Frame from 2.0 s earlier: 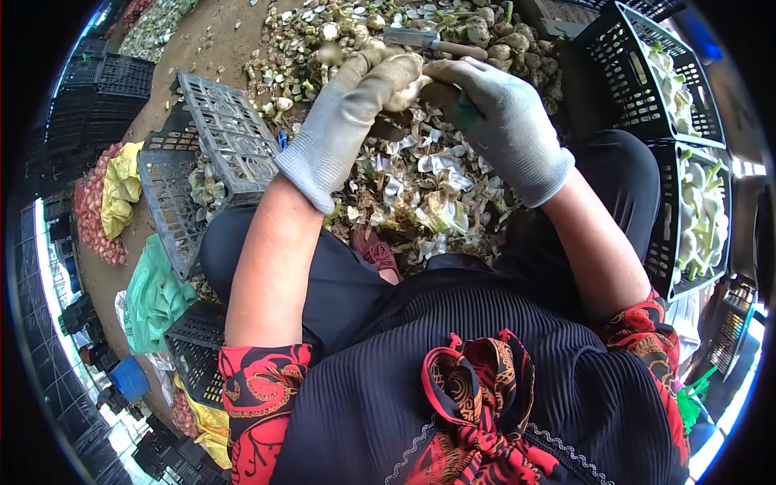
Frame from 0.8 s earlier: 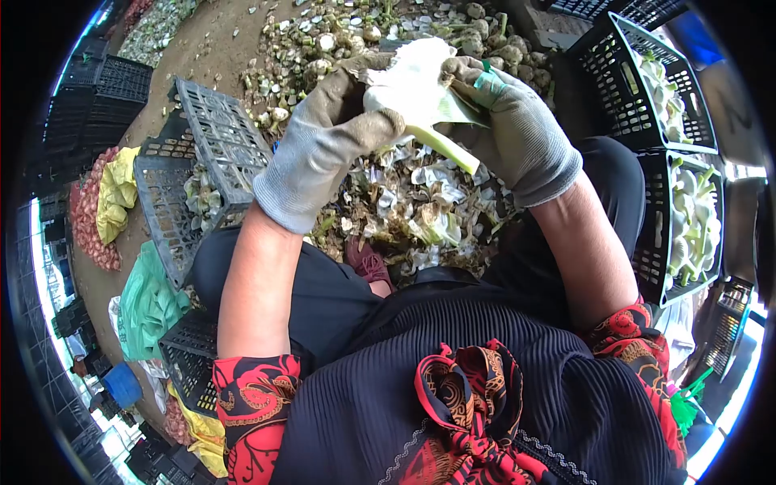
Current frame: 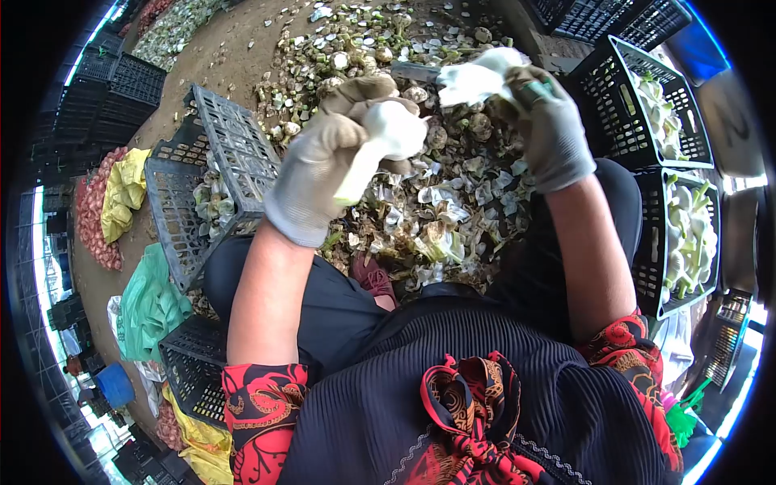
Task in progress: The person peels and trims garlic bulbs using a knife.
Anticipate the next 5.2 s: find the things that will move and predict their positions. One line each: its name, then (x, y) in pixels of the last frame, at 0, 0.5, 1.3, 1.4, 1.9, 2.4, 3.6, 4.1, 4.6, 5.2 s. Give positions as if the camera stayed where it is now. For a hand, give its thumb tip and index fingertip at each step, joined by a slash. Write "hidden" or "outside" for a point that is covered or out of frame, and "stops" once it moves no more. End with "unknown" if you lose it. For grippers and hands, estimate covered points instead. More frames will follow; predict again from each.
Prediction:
garlic bulb with green stem: (393, 129) (382, 110) (407, 107) (406, 103) (348, 92) (384, 142) hidden hidden hidden hidden
garlic bulb with green stem: hidden hidden hidden hidden hidden hidden hidden hidden (389, 107) (419, 121)
left hand: (355, 134)/(389, 87) (355, 101)/(388, 86) (376, 94)/(411, 96) (377, 93)/(409, 93) (314, 85)/(352, 80) (394, 149)/(393, 115) (332, 72)/(351, 61) (333, 66)/(356, 65) (366, 86)/(388, 81) (411, 82)/(425, 94)
right hand: (520, 70)/(511, 68) (419, 139)/(414, 107) (437, 132)/(433, 104) (433, 135)/(433, 114) (411, 197)/(406, 179) (407, 145)/(405, 141) (444, 132)/(442, 123) (461, 105)/(468, 93) (395, 117)/(381, 74) (448, 147)/(445, 119)

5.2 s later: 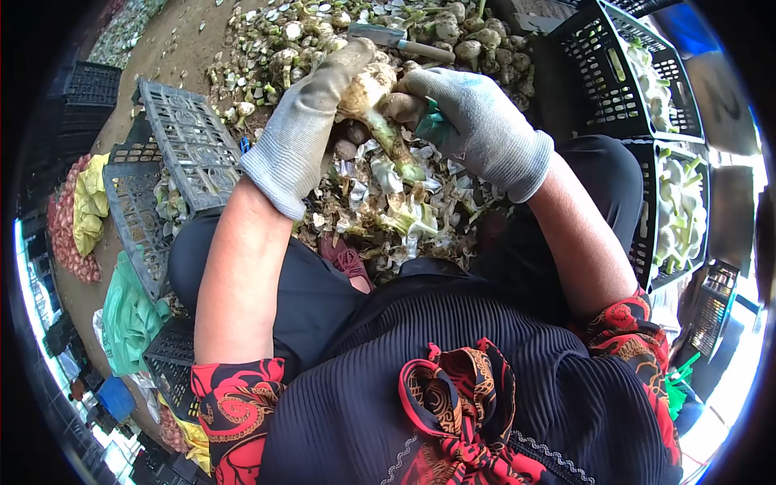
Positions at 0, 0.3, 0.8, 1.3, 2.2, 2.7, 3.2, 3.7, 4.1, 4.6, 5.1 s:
garlic bulb with green stem: (367, 92) (366, 75) (360, 97) (362, 93) (350, 103) (332, 85) (321, 110) (293, 88) (340, 140) (349, 75) (584, 9)
left hand: (351, 45)/(375, 59) (338, 44)/(373, 57) (367, 115)/(373, 64) (343, 88)/(365, 58) (333, 79)/(354, 82) (289, 61)/(336, 58) (294, 75)/(346, 75) (255, 70)/(310, 58) (364, 155)/(348, 129) (298, 62)/(330, 69) (310, 70)/(317, 54)
right hand: (406, 120)/(401, 87) (393, 119)/(388, 95) (402, 91)/(395, 84) (434, 41)/(407, 46) (390, 135)/(395, 110) (375, 145)/(365, 118) (369, 99)/(370, 91) (380, 199)/(378, 177) (380, 140)/(340, 110) (405, 103)/(394, 108) (575, 25)/(554, 20)

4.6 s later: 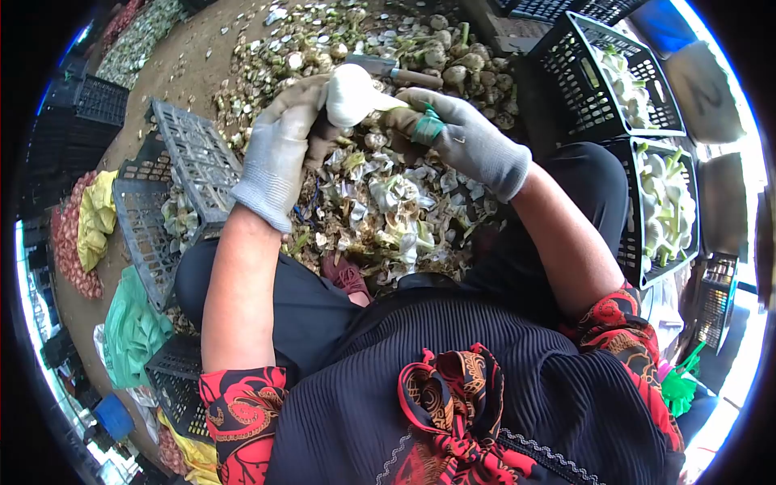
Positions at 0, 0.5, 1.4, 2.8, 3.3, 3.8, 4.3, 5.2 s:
garlic bulb with green stem: (350, 95) (545, 22) hidden hidden hidden hidden hidden hidden
garlic bulb with green stem: hidden hidden hidden (343, 120) (333, 127) (345, 108) (339, 126) (317, 113)
left hand: (311, 83)/(335, 91) (318, 91)/(323, 79) (356, 94)/(362, 83) (318, 84)/(361, 87) (310, 92)/(345, 103) (345, 103)/(344, 105) (331, 143)/(338, 93) (282, 98)/(326, 92)
right hand: (396, 116)/(388, 123) (538, 38)/(520, 37) (574, 66)/(570, 51) (374, 129)/(382, 99) (368, 140)/(357, 118) (377, 117)/(370, 95) (381, 98)/(366, 96) (376, 130)/(369, 92)

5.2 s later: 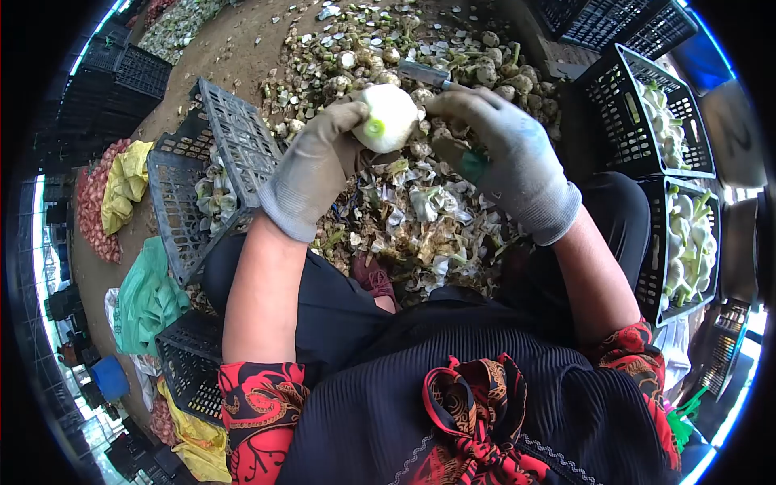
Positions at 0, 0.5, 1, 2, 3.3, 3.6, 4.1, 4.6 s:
garlic bulb with green stem: (384, 118) (405, 115) (401, 104) (374, 104) (724, 209) hidden hidden hidden
left hand: (354, 97)/(393, 98) (370, 93)/(403, 97) (367, 87)/(411, 87) (343, 85)/(386, 92) (450, 119)/(448, 104) (447, 109)/(450, 96) (393, 94)/(404, 83) (371, 91)/(371, 88)
right hand: (441, 145)/(440, 107) (439, 173)/(438, 147) (435, 139)/(426, 105) (424, 193)/(409, 183) (728, 210)/(723, 199) (608, 125)/(606, 108) (484, 162)/(483, 159) (449, 125)/(456, 123)

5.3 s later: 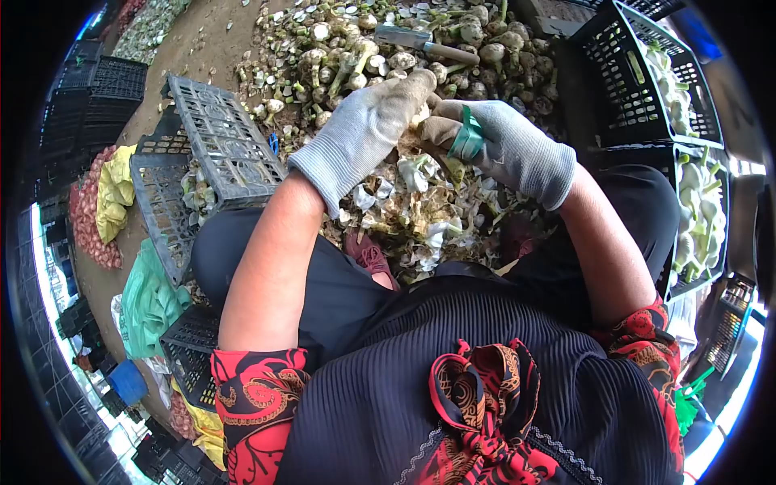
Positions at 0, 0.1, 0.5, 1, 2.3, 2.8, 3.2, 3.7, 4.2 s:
garlic bulb with curved stem: (412, 124) (413, 126) (402, 127) (374, 119) (333, 87) (384, 102) (377, 89) (361, 73) (334, 94)
left hand: (426, 82)/(435, 95) (421, 74)/(442, 96) (392, 102)/(432, 94) (373, 137)/(405, 85) (280, 78)/(331, 41) (369, 106)/(393, 72) (369, 85)/(384, 78) (335, 64)/(362, 60) (314, 77)/(338, 66)
right hand: (433, 141)/(427, 121) (436, 136)/(425, 124) (432, 147)/(413, 138) (413, 133)/(399, 131) (444, 200)/(438, 167) (418, 140)/(405, 110) (410, 120)/(410, 104) (380, 149)/(373, 127) (380, 133)/(375, 92)

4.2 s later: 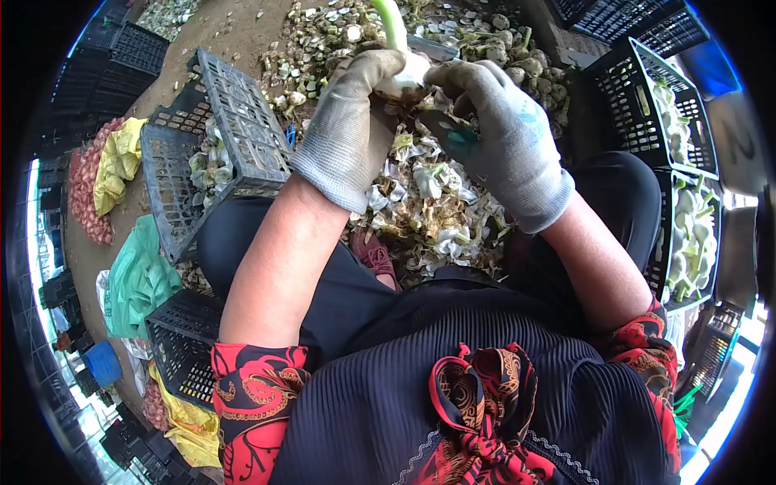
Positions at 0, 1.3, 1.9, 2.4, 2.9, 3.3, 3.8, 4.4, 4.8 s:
garlic bulb with curved stem: (405, 78) (399, 86) (413, 104) (410, 98) (408, 89) (414, 109) (393, 104) (413, 146) (412, 162)
left hand: (391, 59)/(410, 56) (368, 40)/(403, 53) (423, 63)/(418, 74) (412, 52)/(413, 69) (384, 54)/(423, 64) (406, 64)/(437, 73) (398, 60)/(425, 73) (440, 88)/(459, 119) (435, 110)/(454, 126)
right hand: (440, 121)/(444, 84) (435, 170)/(437, 168) (436, 139)/(433, 107) (433, 134)/(436, 103) (438, 106)/(433, 83) (464, 92)/(460, 71) (477, 82)/(481, 62) (453, 156)/(440, 135) (465, 176)/(430, 153)

